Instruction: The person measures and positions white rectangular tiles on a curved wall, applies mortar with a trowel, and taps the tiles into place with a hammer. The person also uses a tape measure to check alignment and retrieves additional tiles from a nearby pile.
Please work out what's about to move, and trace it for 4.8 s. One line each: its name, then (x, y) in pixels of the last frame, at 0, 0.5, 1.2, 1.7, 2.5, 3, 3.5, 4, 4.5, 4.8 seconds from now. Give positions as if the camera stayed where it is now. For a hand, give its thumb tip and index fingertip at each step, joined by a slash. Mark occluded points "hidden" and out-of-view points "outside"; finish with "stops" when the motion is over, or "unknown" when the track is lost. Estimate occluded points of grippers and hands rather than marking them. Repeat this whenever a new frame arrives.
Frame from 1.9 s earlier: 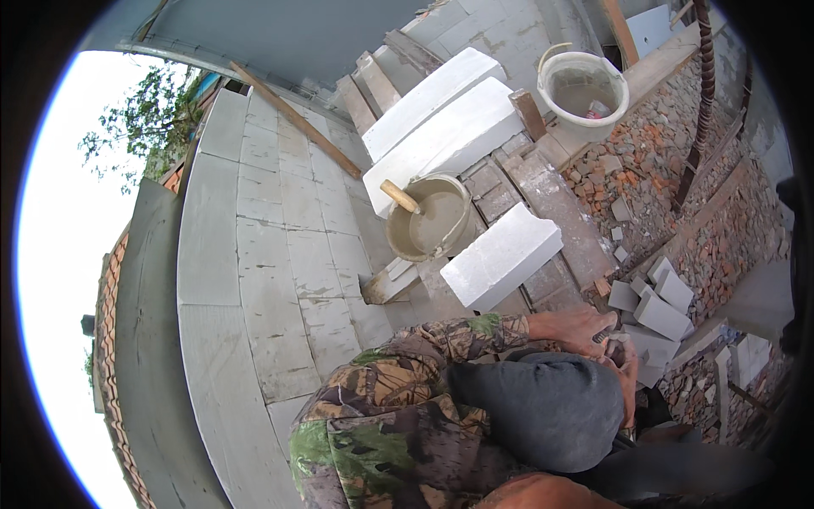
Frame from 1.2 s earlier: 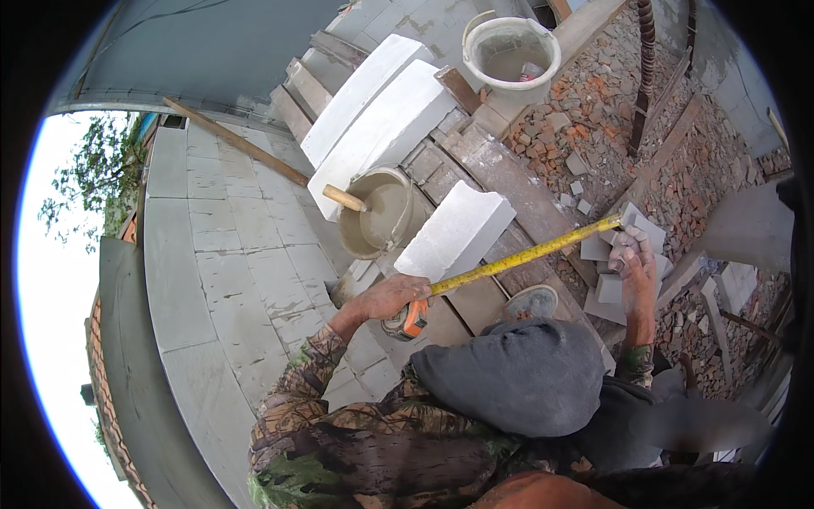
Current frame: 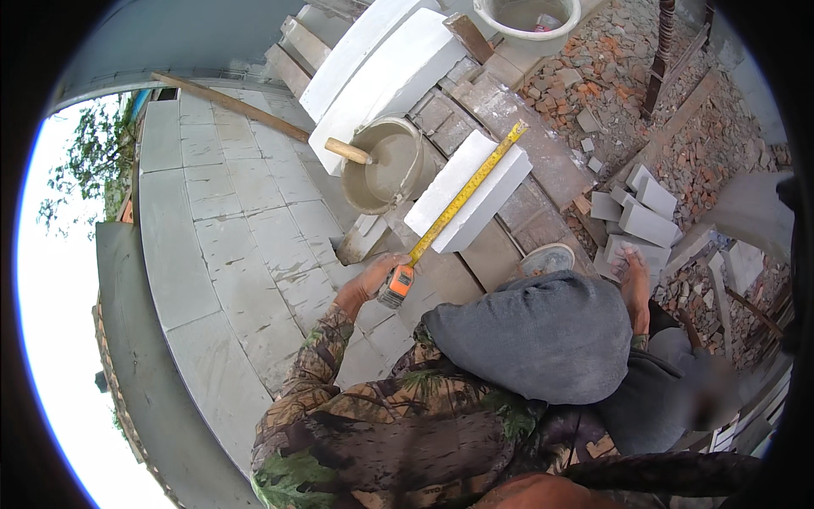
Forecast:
orange tape measure: (397, 285) (389, 282) (407, 253) (595, 207) (613, 500) (629, 490) (640, 254) (403, 55) (364, 74) (365, 78)
left hand: (406, 257)/(410, 267) (400, 255)/(406, 269) (407, 201)/(435, 209) (612, 175)/(603, 185) (567, 197)/(567, 185) (478, 226)/(450, 175) (607, 243)/(609, 214) (406, 57)/(401, 54) (362, 66)/(364, 67) (360, 73)/(361, 76)
right hand: (629, 249)/(622, 243) (623, 254)/(617, 252) (600, 262)/(594, 257) (600, 288)/(621, 250) (624, 494)/(609, 508) (638, 488)/(637, 490) (631, 276)/(670, 246) (650, 279)/(671, 265) (654, 347)/(669, 343) (648, 339)/(662, 332)

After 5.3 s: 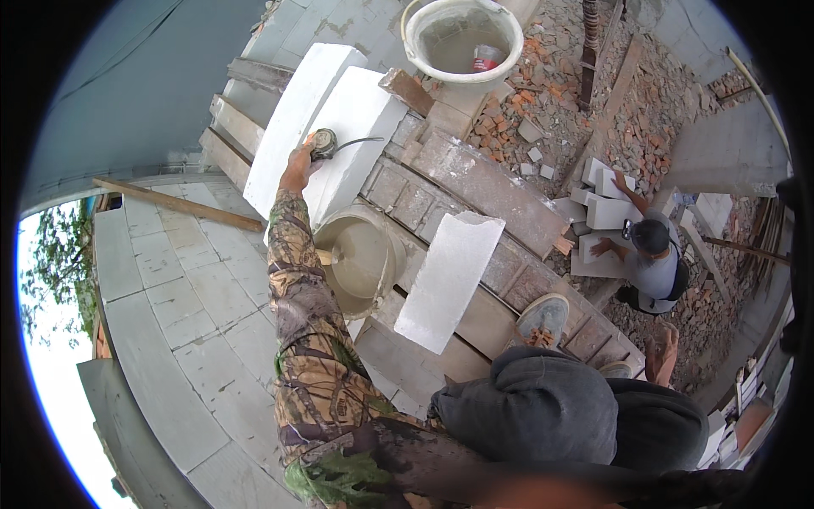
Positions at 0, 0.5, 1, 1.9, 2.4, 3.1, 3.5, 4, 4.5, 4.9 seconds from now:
white block with broken end: (449, 280) (449, 280) (456, 269) outside outside (198, 447) (156, 393) (113, 307) (161, 275) (146, 252)
left hand: (312, 139)/(317, 143) (422, 231)/(387, 198) (467, 295)/(418, 253) outside outside unknown
right hand: (652, 339)/(663, 326) (651, 328)/(659, 316) (673, 341)/(682, 321) unknown

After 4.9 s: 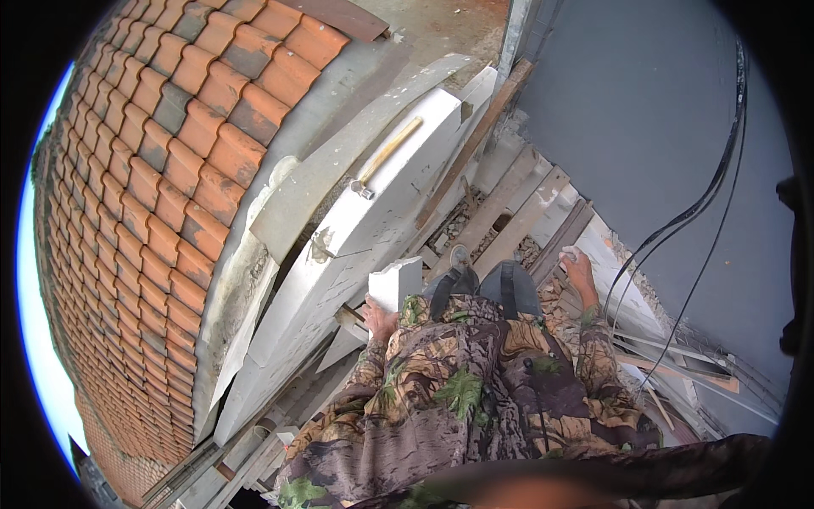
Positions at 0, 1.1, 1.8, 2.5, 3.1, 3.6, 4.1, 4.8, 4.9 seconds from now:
white block with broken end: (394, 289) (448, 320) (490, 357) (450, 373) (402, 385) (393, 385) (387, 387) (447, 391) (452, 388)
left hand: (403, 308)/(365, 296) (460, 322)/(427, 353) (485, 363)/(492, 399) (429, 387)/(458, 406) (391, 405)/(414, 418) (387, 406)/(409, 418) (372, 407)/(397, 416) (433, 408)/(472, 412) (443, 402)/(484, 406)
right hand: (562, 258)/(562, 254) (418, 249)/(403, 247) (362, 286)/(357, 282) (328, 408)/(325, 404) (334, 432)/(333, 433) (335, 433)/(334, 434) (334, 425)/(334, 425) (309, 443)/(303, 439) (302, 442)/(295, 438)

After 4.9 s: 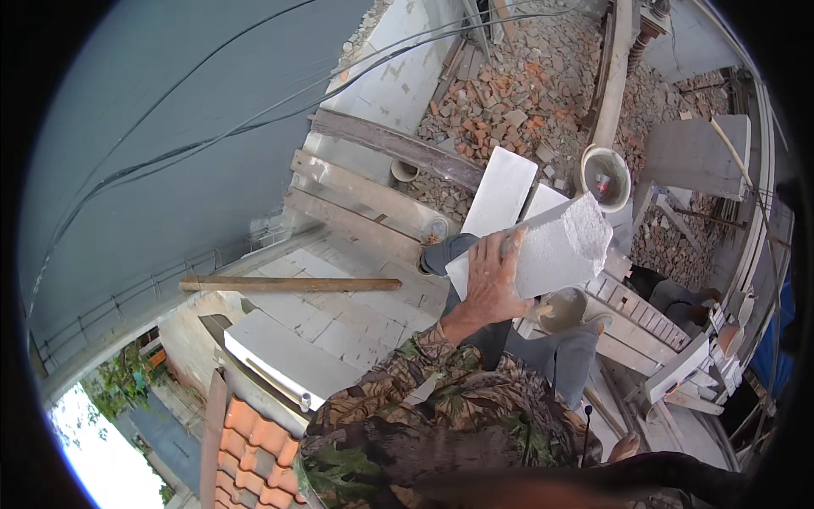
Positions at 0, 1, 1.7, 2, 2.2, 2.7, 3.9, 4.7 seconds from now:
white block with broken end: (534, 257) (445, 196) (495, 246) (490, 249) (492, 245) (489, 260) stops
wooden-handled hammer: (280, 387) (280, 387) (280, 387) (280, 387) (280, 387) (280, 387) (330, 331) (458, 295)
thin metal nail: hidden (469, 402) (421, 350) (374, 330) (367, 324) (400, 335) (487, 285) (475, 283)
left hand: (533, 296)/(525, 230) (403, 214)/(440, 157) (479, 239)/(518, 256) (479, 239)/(502, 264) (484, 232)/(504, 257) (409, 313)/(419, 319) (484, 281)/(487, 273) (476, 272)/(478, 269)
right hand: (635, 427)/(632, 431) (457, 409)/(452, 407) (408, 358)/(408, 355) (371, 334)/(370, 332) (355, 329)/(353, 327) (383, 336)/(382, 333) (319, 320)/(314, 320) (451, 291)/(445, 283)

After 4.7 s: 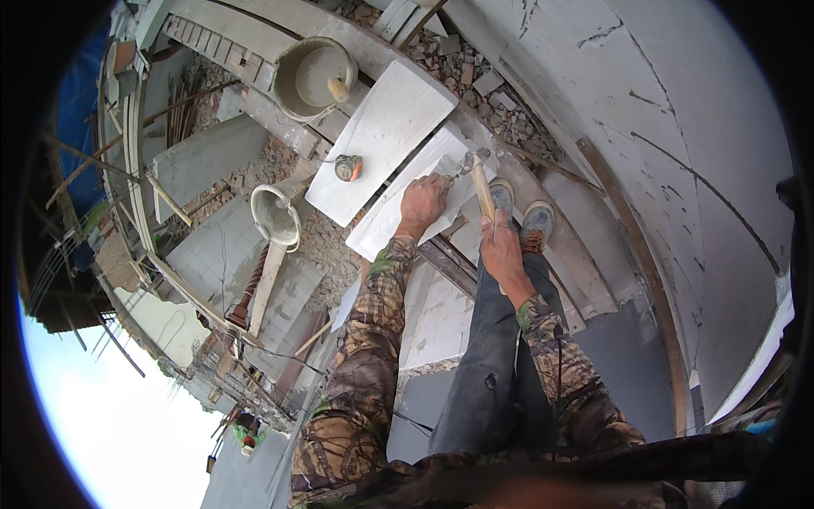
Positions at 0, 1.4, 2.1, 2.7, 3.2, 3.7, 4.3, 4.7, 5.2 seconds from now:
bucket of mortar: (314, 79) (314, 79) (314, 79) (314, 79) (314, 79) (315, 80) (283, 115) (362, 402) outside
wooden-handled trowel: (337, 89) (337, 89) (337, 89) (337, 89) (337, 89) (337, 89) (340, 114) (480, 388) outside
thin metal nail: (455, 176) (450, 182) (444, 193) (444, 193) (444, 193) (444, 193) hidden hidden hidden
left hand: (448, 188)/(445, 185) (443, 195)/(443, 191) (441, 196)/(420, 175) (377, 190)/(365, 185) (334, 127)/(341, 142) (307, 99)/(318, 111) (269, 79)/(295, 93) (397, 309)/(400, 350) outside
right hand: (488, 214)/(496, 215) (482, 220)/(491, 217) (768, 332)/(790, 311) unknown

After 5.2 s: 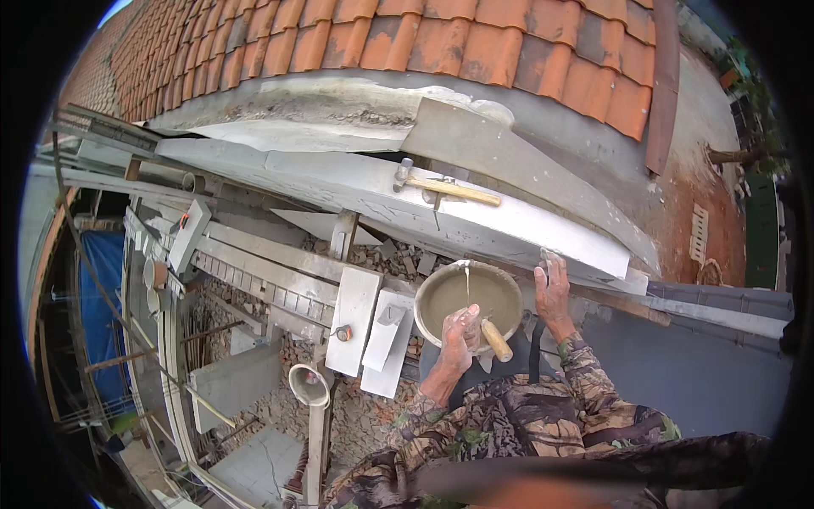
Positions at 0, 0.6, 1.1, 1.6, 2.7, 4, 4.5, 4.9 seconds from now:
bucket of mortar: (468, 307) (651, 296) (677, 271) (652, 332) (572, 304) (560, 309) stops
wooden-handled trowel: (493, 337) (638, 335) (678, 308) (598, 338) (612, 299) (615, 291) (590, 289) (567, 336)
left hand: (472, 306)/(464, 327) (625, 271)/(613, 297) (668, 230)/(655, 263) (630, 314)/(613, 335) (548, 298)/(539, 317) (533, 292)/(522, 312) (531, 292)/(522, 314) (538, 294)/(527, 313)
right hand: (541, 270)/(544, 253) (621, 344)/(620, 337) (635, 324)/(644, 306) (594, 354)/(601, 348) (600, 314)/(601, 319) (617, 291)/(608, 289) (587, 295)/(575, 292) (557, 357)/(563, 357)

